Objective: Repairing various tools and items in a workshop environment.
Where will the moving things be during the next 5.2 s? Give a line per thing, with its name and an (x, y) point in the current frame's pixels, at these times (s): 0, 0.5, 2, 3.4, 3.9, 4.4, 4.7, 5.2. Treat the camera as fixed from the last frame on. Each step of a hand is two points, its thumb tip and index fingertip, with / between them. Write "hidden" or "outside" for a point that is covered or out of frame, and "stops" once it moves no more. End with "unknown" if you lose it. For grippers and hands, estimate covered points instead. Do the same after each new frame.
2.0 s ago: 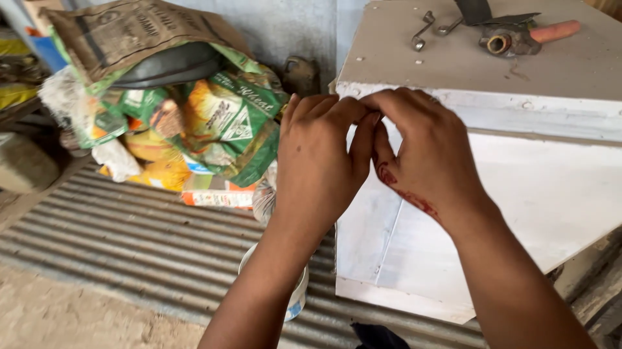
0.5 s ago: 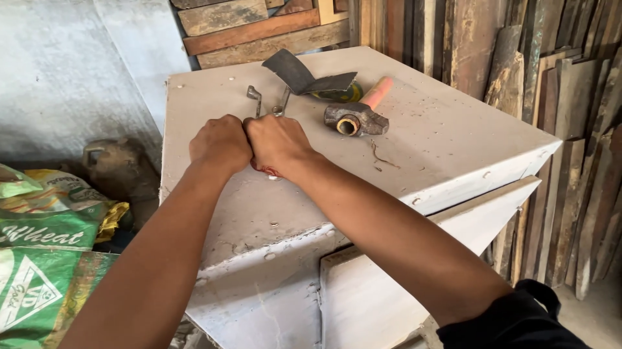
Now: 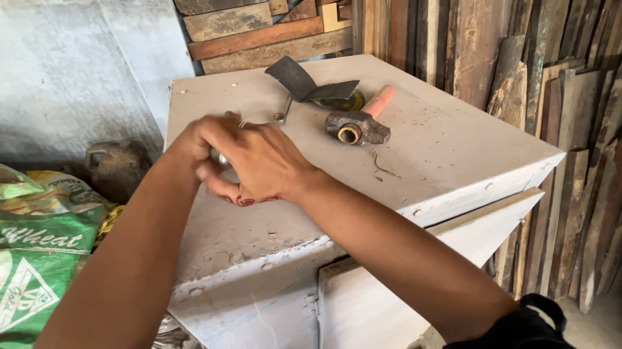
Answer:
long tarnished ring spanner: (224, 150) (231, 144) (225, 148) (311, 278) outside hidden hidden hidden
shiny silver ring spanner: (287, 105) (289, 103) (236, 139) (344, 255) outside hidden hidden hidden
left hand: (232, 120)/(241, 125) (236, 131)/(244, 138) (233, 92)/(242, 122) (313, 236)/(330, 224) outside unknown
right hand: (219, 164)/(212, 141) (270, 134)/(264, 107) (222, 112)/(231, 147) (313, 296)/(348, 262) outside unknown

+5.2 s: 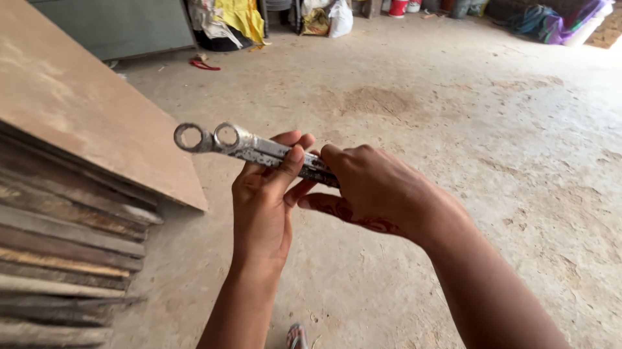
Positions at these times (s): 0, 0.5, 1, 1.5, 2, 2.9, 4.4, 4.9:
long tarnished ring spanner: (301, 170) (317, 69) (376, 38) (425, 10) outside outside outside outside
shiny silver ring spanner: (313, 161) (329, 63) (386, 35) (435, 6) outside outside outside outside
left hand: (294, 149)/(295, 136) (318, 49)/(320, 42) (378, 23)/(378, 18) outside outside outside outside outside
right hand: (306, 203)/(331, 174) (313, 90)/(341, 87) (374, 48)/(397, 54) (424, 20)/(442, 23) (433, 5)/(446, 7) outside outside outside

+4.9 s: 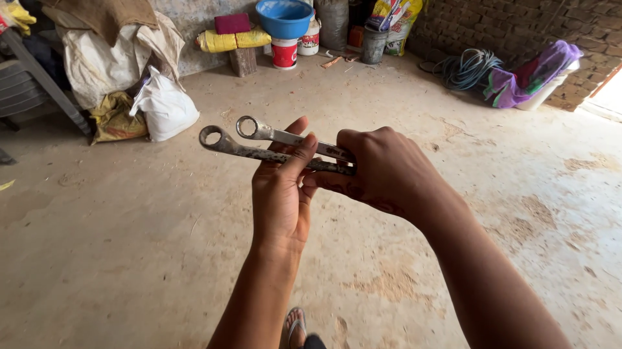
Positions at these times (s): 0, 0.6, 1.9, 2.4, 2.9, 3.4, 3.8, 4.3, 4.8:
long tarnished ring spanner: (313, 165) (294, 50) outside outside outside outside outside outside outside
shiny silver ring spanner: (328, 150) (303, 41) outside outside outside outside outside outside outside
left hand: (309, 141)/(304, 124) (292, 32)/(290, 28) outside outside outside outside outside outside outside
right hand: (310, 185)/(355, 171) (291, 58)/(319, 56) outside outside outside outside outside outside outside

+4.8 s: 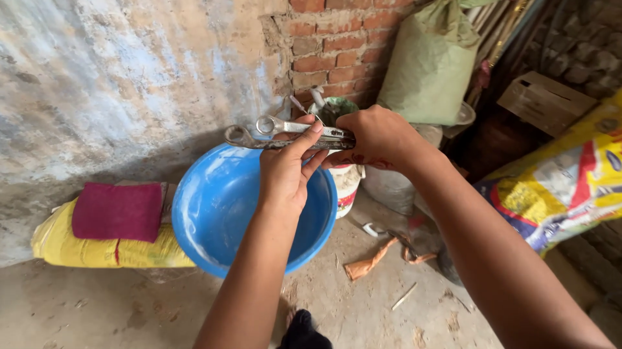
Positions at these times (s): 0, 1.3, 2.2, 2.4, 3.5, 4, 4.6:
long tarnished ring spanner: (313, 144) (303, 97) hidden hidden hidden hidden hidden
shiny silver ring spanner: (330, 133) (311, 99) hidden hidden hidden hidden hidden
left hand: (317, 129)/(311, 121) (311, 88)/(309, 87) (315, 103)/(312, 96) (316, 83)/(313, 77) (207, 68)/(201, 66) (59, 185)/(40, 183) outside
right hand: (327, 166)/(349, 139) (310, 111)/(304, 99) (315, 117)/(308, 111) (321, 98)/(312, 91) (215, 85)/(211, 76) (77, 198)/(65, 191) outside

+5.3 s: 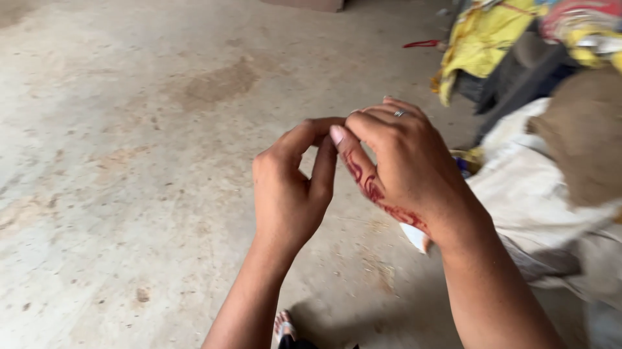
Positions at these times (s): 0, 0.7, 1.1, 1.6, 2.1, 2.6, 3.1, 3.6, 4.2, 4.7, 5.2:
left hand: (331, 133)/(338, 123) (202, 18)/(206, 12) outside outside outside outside outside outside outside outside outside
right hand: (337, 136)/(353, 144) (200, 19)/(217, 20) outside outside outside outside outside outside outside outside outside

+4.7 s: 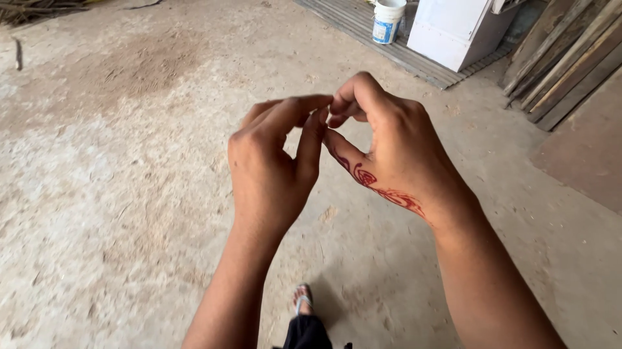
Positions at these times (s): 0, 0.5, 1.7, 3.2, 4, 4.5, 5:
left hand: (317, 115)/(323, 101) outside outside outside outside outside outside
right hand: (322, 136)/(341, 113) (318, 6)/outside outside outside outside outside outside

